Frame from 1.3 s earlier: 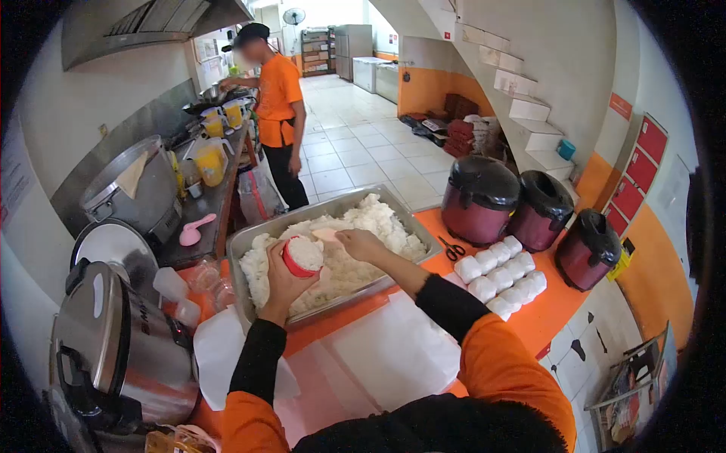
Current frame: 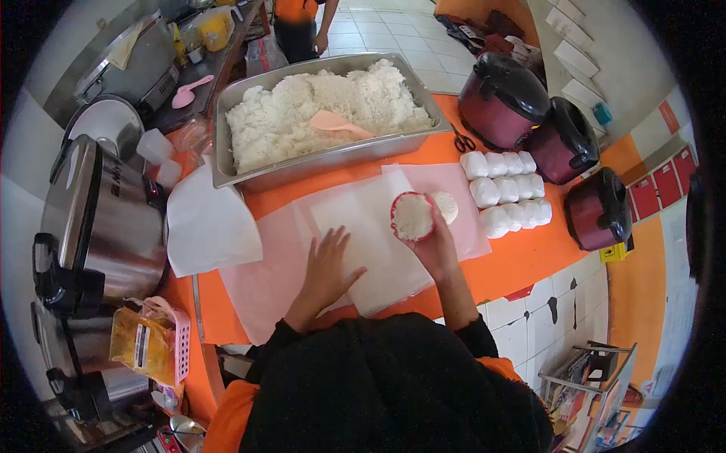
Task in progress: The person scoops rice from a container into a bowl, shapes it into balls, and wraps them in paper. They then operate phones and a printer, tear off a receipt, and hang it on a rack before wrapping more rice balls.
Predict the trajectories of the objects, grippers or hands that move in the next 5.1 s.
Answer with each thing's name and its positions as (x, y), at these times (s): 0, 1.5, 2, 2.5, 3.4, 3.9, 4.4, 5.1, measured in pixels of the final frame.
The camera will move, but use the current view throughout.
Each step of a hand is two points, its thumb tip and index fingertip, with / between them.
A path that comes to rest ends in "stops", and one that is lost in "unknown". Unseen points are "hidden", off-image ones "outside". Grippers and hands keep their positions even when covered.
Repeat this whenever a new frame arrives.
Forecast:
small red bowl: (413, 217) (397, 202) (258, 215) (242, 121) (286, 137) (276, 121) (288, 124) (266, 127)
peach plastic rice paddle: (337, 123) (337, 123) (337, 123) (340, 109) (305, 137) (320, 100) (302, 120) (284, 117)
rice ball: (412, 216) (354, 238) stops
left hand: (364, 271)/(344, 234) (217, 250)/(225, 243) (294, 233)/(252, 212) (258, 143)/(234, 101) (288, 152)/(279, 132) (282, 138)/(267, 107) (292, 143)/(282, 114) (287, 131)/(258, 114)
right hand: (441, 207)/(420, 196) (414, 192)/(403, 184) (291, 181)/(280, 167) (352, 117)/(361, 114) (316, 143)/(323, 139) (335, 104)/(343, 100) (307, 128)/(317, 126) (299, 121)/(294, 119)

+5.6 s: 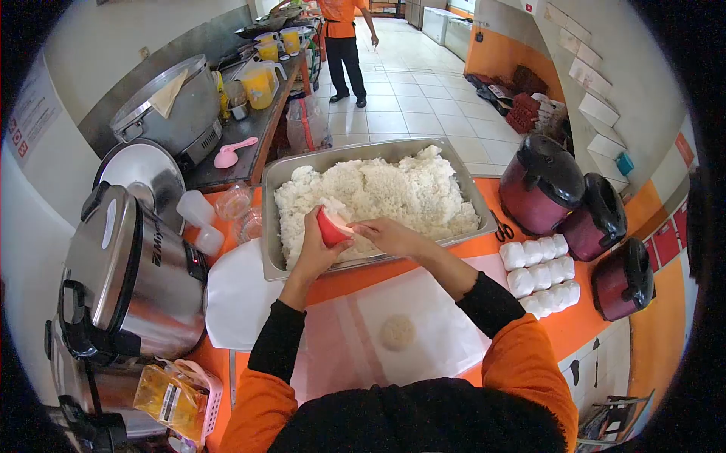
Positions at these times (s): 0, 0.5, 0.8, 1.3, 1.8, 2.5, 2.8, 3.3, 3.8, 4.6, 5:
small red bowl: (331, 228) (330, 222) (326, 225) (320, 217) (339, 252) (332, 356) (302, 374) (341, 308) stops
peach plastic rice paddle: (344, 224) (341, 217) (333, 219) (368, 221) (371, 210) (381, 214) stops
rice ball: hidden hidden hidden (323, 209) (341, 250) (325, 378) (317, 383) (303, 388) stops
left hand: (352, 243)/(322, 206) (353, 236)/(320, 203) (350, 239)/(316, 204) (344, 228)/(307, 199) (361, 281)/(319, 230) (352, 420)/(319, 397) (351, 420)/(319, 402) (314, 403)/(302, 398) (314, 431)/(308, 417) (263, 386)/(263, 389) (268, 401)/(257, 400)
right hand: (355, 229)/(349, 230) (359, 229)/(351, 220) (348, 230)/(343, 225) (381, 228)/(381, 225) (372, 217)/(372, 202) (327, 374)/(320, 354) (303, 399)/(286, 378) (340, 333)/(333, 306) (364, 410)/(345, 393) (334, 353)/(344, 355) (331, 355)/(327, 344)

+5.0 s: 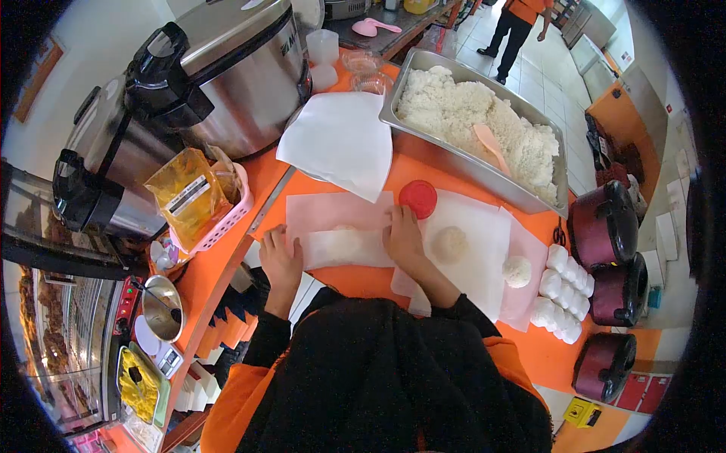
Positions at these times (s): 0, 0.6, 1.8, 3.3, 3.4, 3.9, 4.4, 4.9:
wrapping paper sheet: (341, 233) (342, 233) (336, 244) (360, 223) (378, 224) (433, 236) (507, 325) (548, 353)
left hand: (298, 238)/(288, 231) (343, 264)/(346, 237) (321, 274)/(321, 255) (371, 256)/(346, 227) (389, 258)/(365, 224) (454, 267)/(456, 241) (480, 325)/(502, 295) (449, 311)/(463, 302)
right hand: (388, 226)/(391, 214) (336, 215)/(340, 201) (371, 251)/(365, 245) (396, 225)/(389, 212) (418, 227)/(408, 214) (484, 238)/(500, 223) (543, 322)/(539, 322) (568, 347)/(574, 351)

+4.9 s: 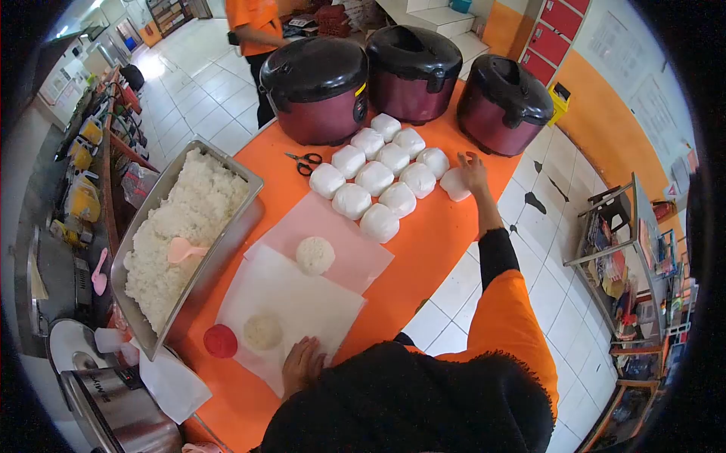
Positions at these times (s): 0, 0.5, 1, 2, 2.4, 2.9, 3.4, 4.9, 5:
wrapping paper sheet: (284, 320) (284, 320) (289, 329) (290, 321) (288, 315) (299, 342) (289, 327) (286, 337) (288, 337)
left hand: (322, 357)/(316, 344) (307, 364)/(302, 359) (288, 396)/(282, 389) (292, 363)/(278, 348) (290, 358)/(277, 342) (281, 356)/(268, 340) (274, 359)/(268, 346) (287, 361)/(267, 339) (293, 356)/(276, 336)
right hand: (455, 163)/(466, 152) (439, 194)/(456, 160) (353, 349)/(341, 347) (271, 302)/(267, 271) (262, 309)/(266, 303) (294, 347)/(283, 334) (313, 344)/(301, 331) (274, 337)/(284, 328) (271, 342)/(283, 325)

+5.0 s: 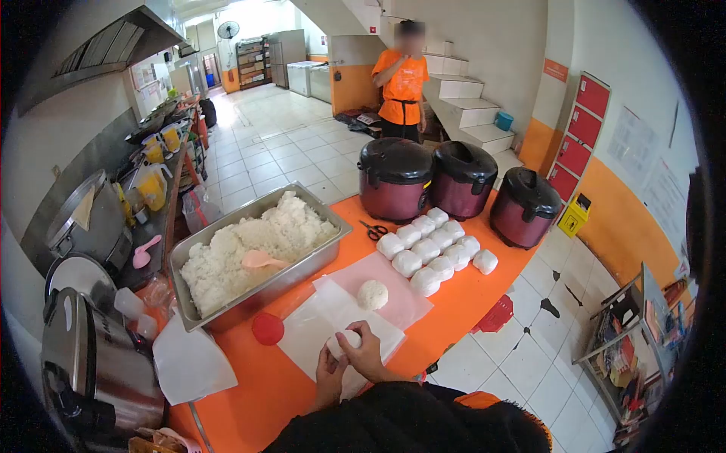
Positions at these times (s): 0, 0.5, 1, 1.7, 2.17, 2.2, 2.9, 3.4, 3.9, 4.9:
wrapping paper sheet: (343, 343) (397, 345) (466, 300) (474, 274) stops
wrapping paper sheet: (379, 292) (379, 292) (379, 292) (367, 329) (357, 329) (356, 330) (362, 324) (371, 328) (364, 326) (361, 332)
rice ball: (372, 296) (372, 296) (372, 296) (359, 328) (356, 328) (356, 329) (362, 331) hidden hidden hidden
left hand: (345, 357)/(331, 341) (393, 358)/(384, 336) (368, 335)/(370, 329) (351, 376)/(348, 364) (354, 378)/(349, 368) (350, 378)/(347, 370) (333, 328)/(322, 323) (364, 351)/(369, 334) (366, 346)/(368, 327) (344, 328)/(341, 321)
right hand: (338, 333)/(349, 325) (395, 330)/(400, 326) (467, 290)/(485, 283) (464, 291)/(482, 272) (408, 359)/(398, 347) (409, 359)/(398, 348) (400, 332)/(408, 336) (360, 309)/(364, 296) (363, 307)/(361, 304) (380, 332)/(381, 321)

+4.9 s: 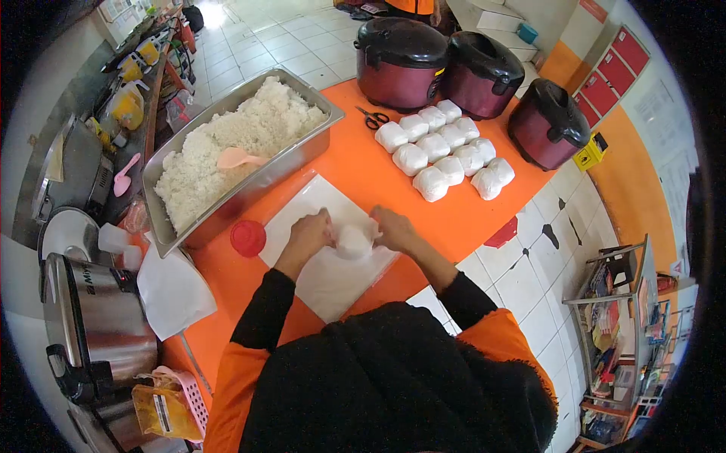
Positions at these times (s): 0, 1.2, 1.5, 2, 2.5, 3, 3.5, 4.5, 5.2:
wrapping paper sheet: (353, 239) (404, 215) (427, 215) (450, 211) (471, 196) (472, 198) (472, 198) hidden hidden
left hand: (333, 235)/(329, 226) (397, 222)/(396, 207) (430, 226)/(426, 214) (457, 206)/(449, 200) (473, 188)/(471, 173) (478, 329)/(480, 329) outside outside unknown
right hand: (374, 242)/(376, 228) (394, 220)/(401, 209) (427, 207)/(427, 204) (462, 203)/(457, 200) (469, 200)/(484, 191) (496, 312)/(500, 293) outside unknown

